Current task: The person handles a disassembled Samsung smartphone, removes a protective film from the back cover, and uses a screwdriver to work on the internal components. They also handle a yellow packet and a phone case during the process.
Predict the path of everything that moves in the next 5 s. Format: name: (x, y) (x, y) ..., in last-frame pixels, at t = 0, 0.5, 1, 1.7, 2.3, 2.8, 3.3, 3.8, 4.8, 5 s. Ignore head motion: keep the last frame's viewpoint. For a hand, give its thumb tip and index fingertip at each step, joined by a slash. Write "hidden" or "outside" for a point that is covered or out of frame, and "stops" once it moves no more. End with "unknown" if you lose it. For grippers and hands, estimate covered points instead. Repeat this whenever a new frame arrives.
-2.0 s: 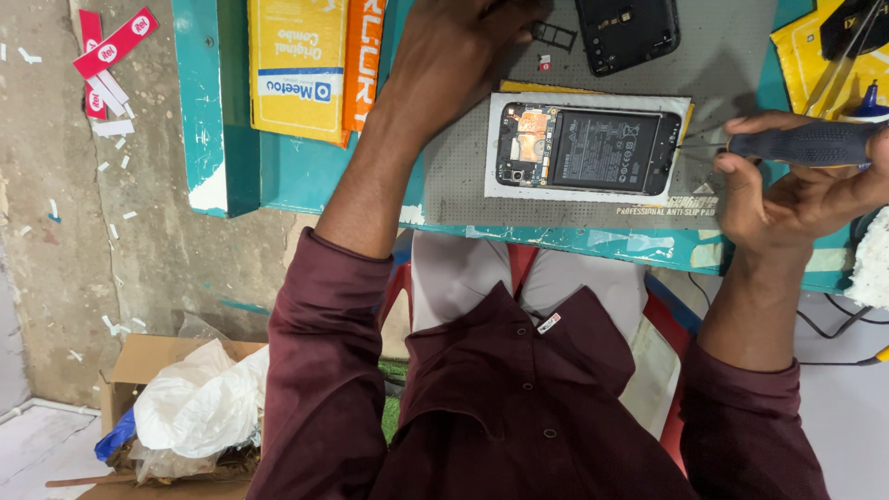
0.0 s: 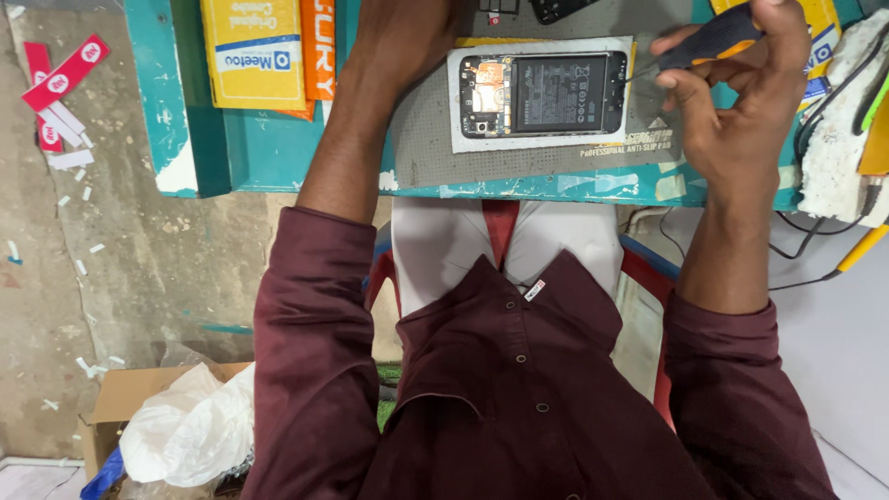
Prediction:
gray and orange screwdriver: (699, 46) (688, 58) (695, 49) (672, 70) (680, 41) (721, 199) (719, 202) (716, 170) (723, 4) (711, 6)
right hand: (662, 61)/(753, 12) (638, 79)/(736, 24) (648, 78)/(756, 9) (635, 89)/(719, 34) (642, 63)/(735, 5) (680, 178)/(849, 228) (676, 182)/(840, 238) (689, 153)/(832, 166) (694, 17)/outside (683, 17)/outside

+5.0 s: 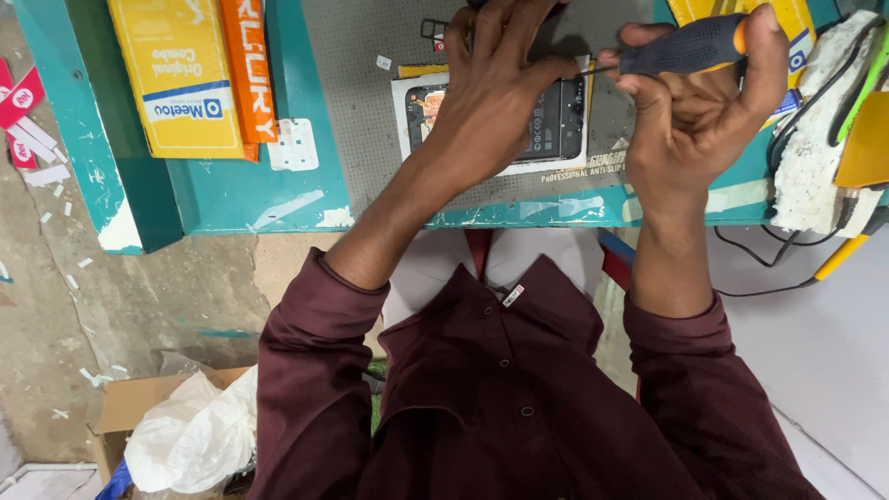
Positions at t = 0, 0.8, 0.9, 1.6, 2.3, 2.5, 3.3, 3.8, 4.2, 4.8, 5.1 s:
gray and orange screwdriver: (667, 53) (676, 52) (675, 52) (660, 53) (643, 55) (629, 48) (648, 47) (632, 43) (635, 39) (630, 41) (627, 44)
left hand: (516, 99)/(567, 68) (515, 94)/(560, 66) (516, 95)/(560, 64) (520, 89)/(560, 59) (515, 83)/(564, 39) (450, 82)/(503, 38) unknown
right hand: (644, 53)/(769, 15) (641, 53)/(785, 26) (638, 53)/(781, 25) (628, 60)/(753, 26) (601, 60)/(714, 22) (581, 64)/(681, 14) (604, 66)/(710, 6) (606, 52)/(690, 5) (609, 61)/(687, 4) (600, 65)/outside (599, 70)/outside

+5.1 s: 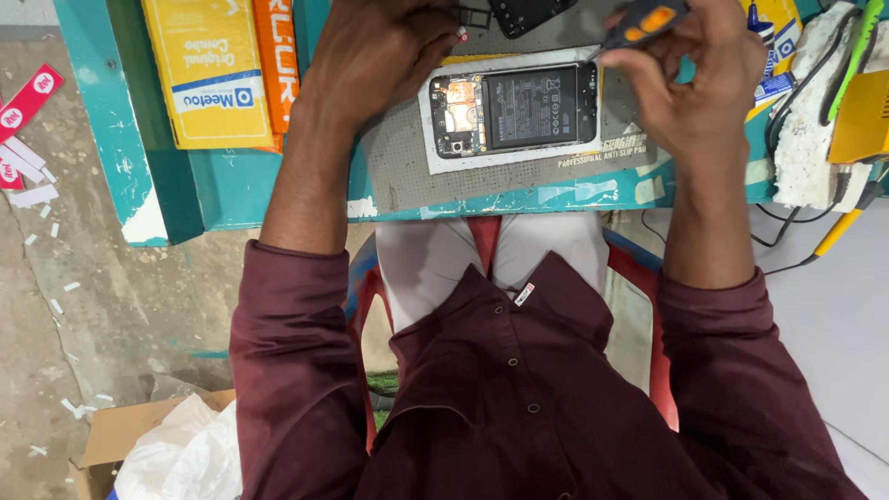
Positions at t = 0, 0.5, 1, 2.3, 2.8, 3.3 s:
gray and orange screwdriver: (639, 26) (638, 23) (645, 18) outside (636, 38) (637, 33)
left hand: (449, 41)/(442, 36) (443, 33)/(440, 30) outside outside (439, 38)/outside (465, 142)/(454, 87)
right hand: (610, 56)/outside (613, 54)/outside (600, 54)/outside (622, 30)/outside (599, 61)/outside (608, 63)/outside

